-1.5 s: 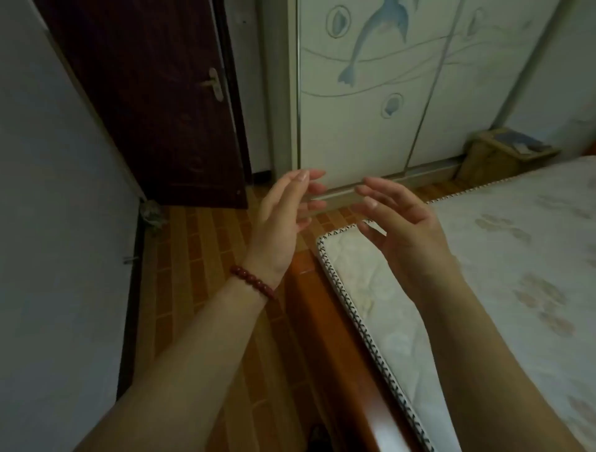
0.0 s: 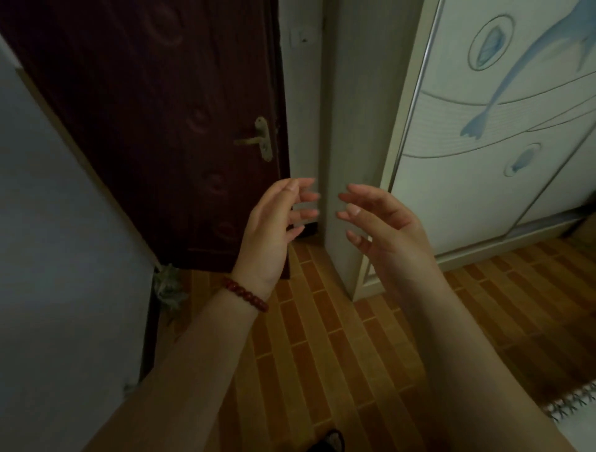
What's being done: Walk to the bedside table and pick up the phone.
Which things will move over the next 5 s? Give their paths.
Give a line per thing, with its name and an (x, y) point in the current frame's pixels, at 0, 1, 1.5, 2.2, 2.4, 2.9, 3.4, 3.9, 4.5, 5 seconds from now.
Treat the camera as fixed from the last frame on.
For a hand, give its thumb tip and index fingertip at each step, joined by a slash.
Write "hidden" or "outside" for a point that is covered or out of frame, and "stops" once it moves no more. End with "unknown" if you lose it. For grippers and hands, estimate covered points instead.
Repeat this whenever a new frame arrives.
left hand: (296, 181)/(322, 180) (560, 69)/(576, 73) outside outside outside outside outside outside outside outside
right hand: (345, 206)/(346, 188) (571, 98)/(575, 88) outside outside outside outside outside outside outside outside

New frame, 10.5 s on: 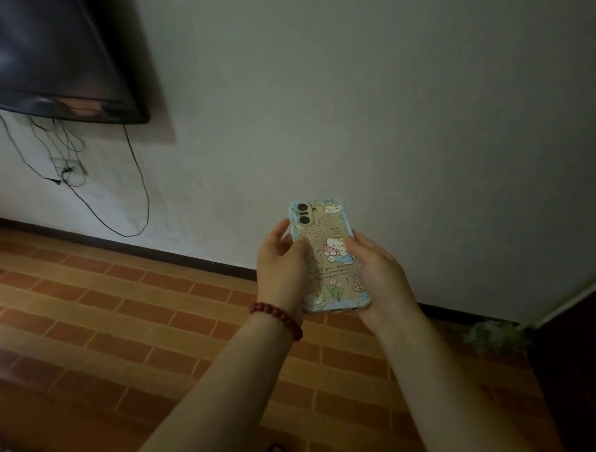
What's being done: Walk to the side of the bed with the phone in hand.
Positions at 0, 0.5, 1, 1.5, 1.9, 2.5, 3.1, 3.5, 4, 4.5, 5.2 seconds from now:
phone in cartoon case: (329, 255) (234, 160) (156, 130) (17, 135) outside outside outside outside outside outside hidden
left hand: (301, 240)/(293, 217) (215, 146)/(203, 139) (137, 120)/(126, 120) outside outside outside outside outside outside outside unknown
right hand: (346, 240)/(331, 230) (245, 150)/(232, 145) (161, 120)/(148, 118) (19, 126)/(5, 125) outside outside outside outside outside outside unknown

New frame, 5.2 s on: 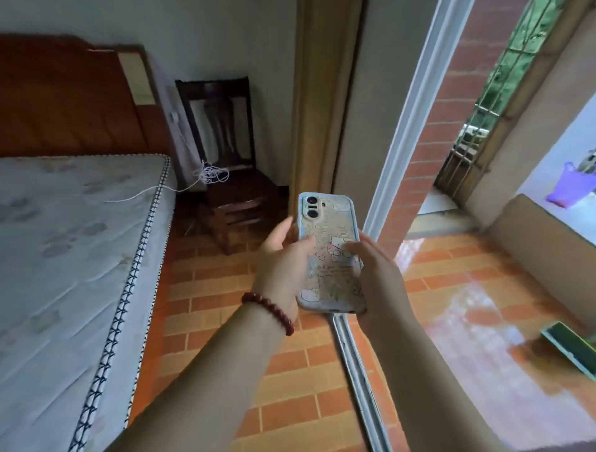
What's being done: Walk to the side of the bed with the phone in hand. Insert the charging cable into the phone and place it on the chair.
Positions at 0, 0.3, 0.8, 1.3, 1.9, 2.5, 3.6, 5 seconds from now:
phone in cartoon case: (330, 253) (259, 188) (200, 119) (169, 98) (110, 105) (78, 149) (74, 196) (90, 149)
white charging cable: (211, 174) (211, 174) (211, 174) (211, 174) (211, 174) (211, 174) (162, 249) (199, 168)
left hand: (313, 237)/(301, 213) (245, 177)/(239, 162) (188, 109)/(188, 99) (164, 93)/(156, 86) (103, 99)/(92, 100) (68, 145)/(66, 149) (64, 197)/(66, 197) (83, 147)/(85, 152)
right hand: (345, 250)/(335, 227) (272, 182)/(260, 168) (211, 115)/(202, 107) (175, 93)/(169, 89) (114, 102)/(106, 94) (82, 145)/(77, 144) (80, 197)/(79, 196) (102, 148)/(104, 150)

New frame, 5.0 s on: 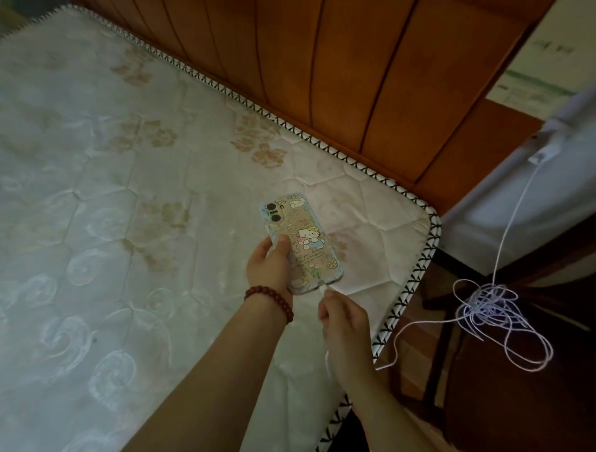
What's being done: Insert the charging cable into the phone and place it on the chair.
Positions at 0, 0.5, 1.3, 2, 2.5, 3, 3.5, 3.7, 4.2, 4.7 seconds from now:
phone in cartoon case: (301, 243) (300, 246) (287, 244) (291, 244) (287, 247) (304, 245) (410, 289) (465, 318) (529, 371) (511, 375)
white charging cable: (490, 309) (467, 297) (449, 248) (444, 247) (442, 246) (443, 246) (443, 248) (440, 245) (426, 240) (410, 238)
left hand: (289, 239)/(287, 237) (289, 244)/(289, 241) (277, 241)/(278, 237) (281, 241)/(279, 233) (277, 245)/(281, 239) (296, 242)/(295, 233) (409, 284)/(409, 274) (468, 318)/(470, 304) (527, 367)/(516, 356) (499, 377)/(505, 366)
right hand: (324, 296)/(324, 324) (326, 294)/(327, 324) (315, 288)/(315, 315) (320, 291)/(320, 320) (319, 285)/(316, 313) (326, 288)/(322, 312) (430, 296)/(422, 295) (480, 332)/(468, 327) (547, 387)/(538, 379) (528, 387)/(519, 382)

